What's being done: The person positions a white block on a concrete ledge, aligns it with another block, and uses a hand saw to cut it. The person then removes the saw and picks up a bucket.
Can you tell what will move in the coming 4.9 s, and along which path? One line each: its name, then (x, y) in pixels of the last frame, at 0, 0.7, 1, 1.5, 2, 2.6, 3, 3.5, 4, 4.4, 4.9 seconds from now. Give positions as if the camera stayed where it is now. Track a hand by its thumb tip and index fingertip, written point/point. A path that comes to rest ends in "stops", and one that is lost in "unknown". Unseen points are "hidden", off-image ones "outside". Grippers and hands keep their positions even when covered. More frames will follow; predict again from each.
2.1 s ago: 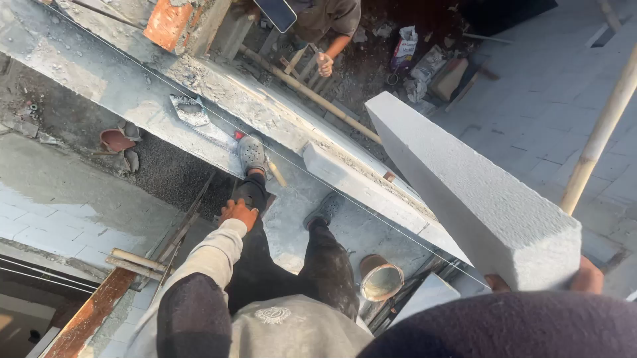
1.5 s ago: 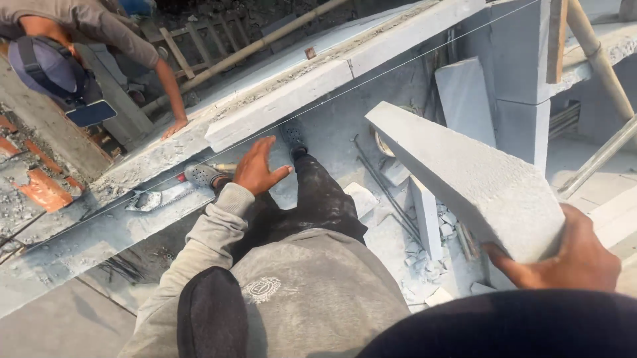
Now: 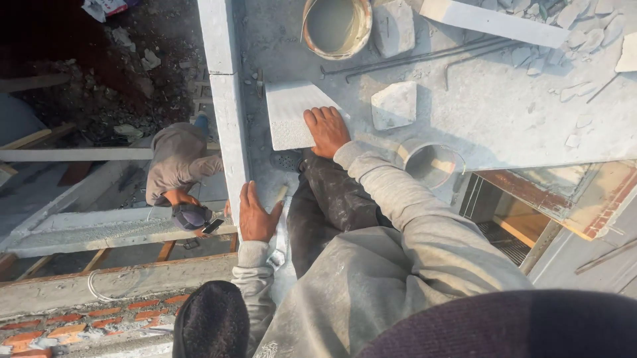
long tapered white block: (302, 114) (292, 141) (282, 156) (252, 163) (263, 157) (264, 174) (290, 195) (310, 199) (322, 198) (335, 198) (350, 197)
small pale mortar bucket: (431, 164) (431, 164) (431, 164) (463, 187) (474, 201) (517, 174) (539, 136) (513, 137) (513, 137) hidden hidden
left hand: (280, 202)/(249, 180) (273, 134)/(265, 140) (255, 149)/(256, 154) (233, 152)/(228, 154) (257, 138)/(256, 145) (254, 157)/(251, 166) (290, 206)/(289, 212) (322, 223)/(318, 223) (351, 229)/(346, 233) (365, 218)/(375, 222) (371, 216)/(374, 217)
right hand: (314, 144)/(308, 114) (303, 146)/(302, 134) (286, 156)/(287, 143) (462, 184)/(474, 177) (509, 214)/(512, 222) (547, 176)/(555, 191) (551, 143)/(562, 153) (415, 159)/(416, 161) (347, 175)/(352, 179) (343, 188)/(348, 183) (350, 188)/(349, 182)

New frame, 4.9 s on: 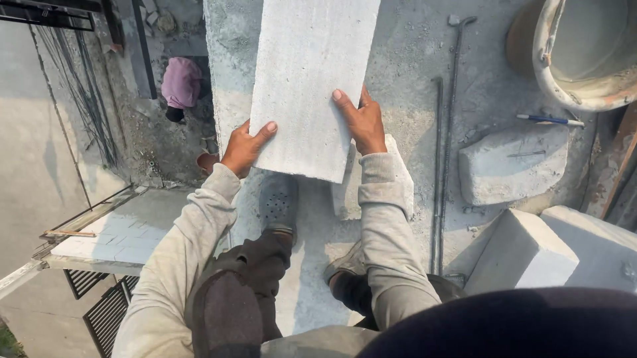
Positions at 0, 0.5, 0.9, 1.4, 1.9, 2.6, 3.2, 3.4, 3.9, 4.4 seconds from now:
long tapered white block: (314, 75) (281, 58) (294, 45) (294, 38) (309, 11) (382, 12) stops
small squarish block offcut: (370, 184) (350, 195) (355, 210) (350, 209) (377, 233) (483, 206) stops
left hand: (272, 127)/(270, 122) (244, 113)/(246, 106) (264, 119)/(259, 116) (283, 141)/(273, 135) (323, 173)/(306, 156) (418, 142)/(401, 99) (406, 153)/(402, 107) (405, 155)/(401, 109) (407, 162)/(402, 116) (408, 162)/(397, 120)
right hand: (335, 96)/(348, 85) (320, 186)/(340, 145) (370, 192)/(398, 166) (325, 176)/(349, 153) (365, 200)/(395, 186) outside outside outside outside outside

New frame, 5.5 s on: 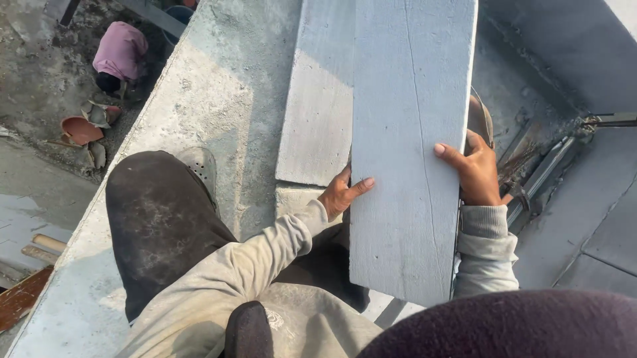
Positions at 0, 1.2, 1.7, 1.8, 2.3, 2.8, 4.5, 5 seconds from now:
white block with a marked line: (410, 144) (377, 92) (378, 106) (380, 101) (347, 84) (349, 79) (372, 61) (372, 61)
left hand: (373, 179)/(367, 161) (345, 95)/(329, 80) (350, 99)/(331, 91) (348, 112)/(328, 106) (313, 62)/(297, 73) (307, 67)/(291, 76) outside outside
right hand: (440, 148)/(449, 132) (406, 92)/(396, 99) (406, 144)/(389, 140) (407, 142)/(390, 137) (368, 117)/(355, 115) (367, 105)/(360, 107) (322, 35)/(351, 5) (316, 26)/outside

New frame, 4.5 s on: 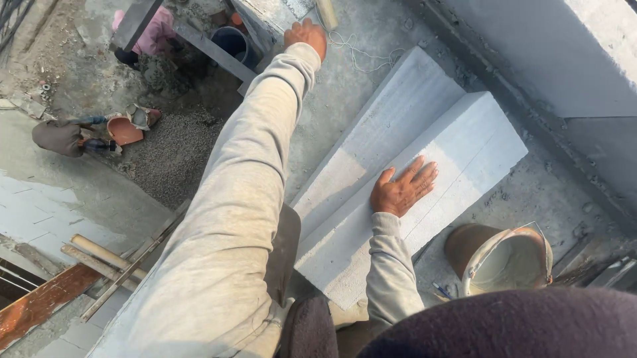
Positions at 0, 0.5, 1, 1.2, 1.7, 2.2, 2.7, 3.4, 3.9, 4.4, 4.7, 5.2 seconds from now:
hand saw with teal handle: (297, 8) (285, 7) (273, 6) (258, 11) (293, 17) (397, 136) (393, 234) (464, 194) (455, 213) (427, 213) (437, 239) (435, 227)
left hand: (317, 41)/(316, 37) (288, 26)/(286, 17) (266, 4)/outside (255, 17)/(241, 25) (285, 17)/(289, 18) (343, 233)/(346, 209) (307, 291)/(317, 284) (398, 159)/(398, 137) (406, 160)/(403, 133) (392, 155)/(398, 116) (394, 154)/(397, 123) (392, 155)/(404, 116)
right hand: (391, 171)/(425, 157) (391, 167)/(425, 151) (389, 172)/(424, 157) (389, 173)/(424, 158) (396, 180)/(431, 170) (422, 187)/(452, 185) (440, 214)/(484, 209) (440, 250)/(439, 251) (441, 251)/(440, 254) (433, 225)/(436, 233) (444, 249)/(460, 257) (382, 241)/(369, 253)

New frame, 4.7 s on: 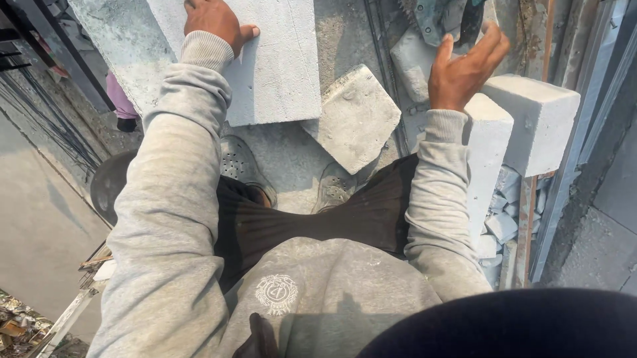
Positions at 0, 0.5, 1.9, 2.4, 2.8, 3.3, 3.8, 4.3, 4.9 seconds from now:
white block with a marked line: (274, 48) (274, 48) (247, 29) (252, 27) (249, 17) (252, 23) (258, 44) (233, 32) (243, 29)
small squarish block offcut: (353, 118) (354, 121) (360, 112) (370, 114) (363, 112) (373, 90) (357, 96) (327, 107) (327, 107)
hand saw with teal handle: (445, 18) outside stops
left hand: (256, 31)/outside (255, 36)/outside (334, 50)/(325, 22) (359, 54)/(350, 41) (335, 72)/(328, 55) (333, 72)/(324, 60) outside (195, 44)/(198, 65) (202, 48)/(195, 64)
right hand: (444, 43)/(478, 28) (377, 109)/(389, 123) (391, 121)/(379, 134) (391, 127)/(385, 141) (391, 124)/(375, 128) (392, 113)/(371, 120) (349, 113)/(353, 138) (262, 10)/(293, 2) outside

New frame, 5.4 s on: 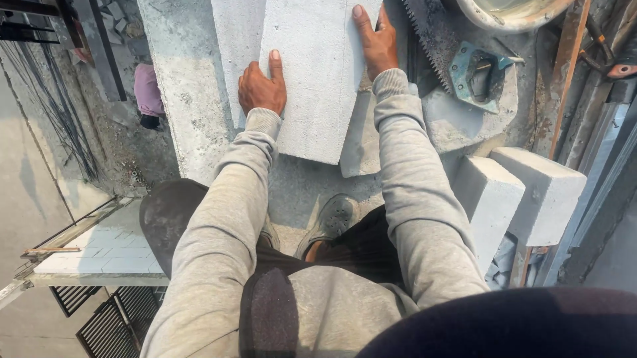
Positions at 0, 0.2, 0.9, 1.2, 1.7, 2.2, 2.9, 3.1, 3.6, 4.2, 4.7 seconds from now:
white block with a marked line: (317, 68) (324, 60) (316, 44) stops
hand saw with teal handle: (448, 50) (448, 50) (446, 40) (440, 52) (403, 106) (345, 37) outside outside outside outside outside
left hand: (276, 58)/(265, 78) (280, 76)/(266, 90) (284, 82)/(269, 93) (283, 84)/(267, 94) (282, 85)/(271, 98) (283, 89)/(271, 99) (277, 81)/(263, 91) (278, 80)/(264, 90) (277, 81)/(262, 92) (276, 82)/(264, 93) (284, 87)/(272, 99)
right hand: (355, 23)/(366, 14) (356, 34)/(369, 29) (490, 72)/(510, 67) (468, 88)/(487, 79) (411, 217)/(419, 202) (349, 120)/(365, 102) (336, 75)/(354, 50) (339, 74)/(368, 39) (341, 72)/(357, 49) (343, 45)/(349, 40) outside

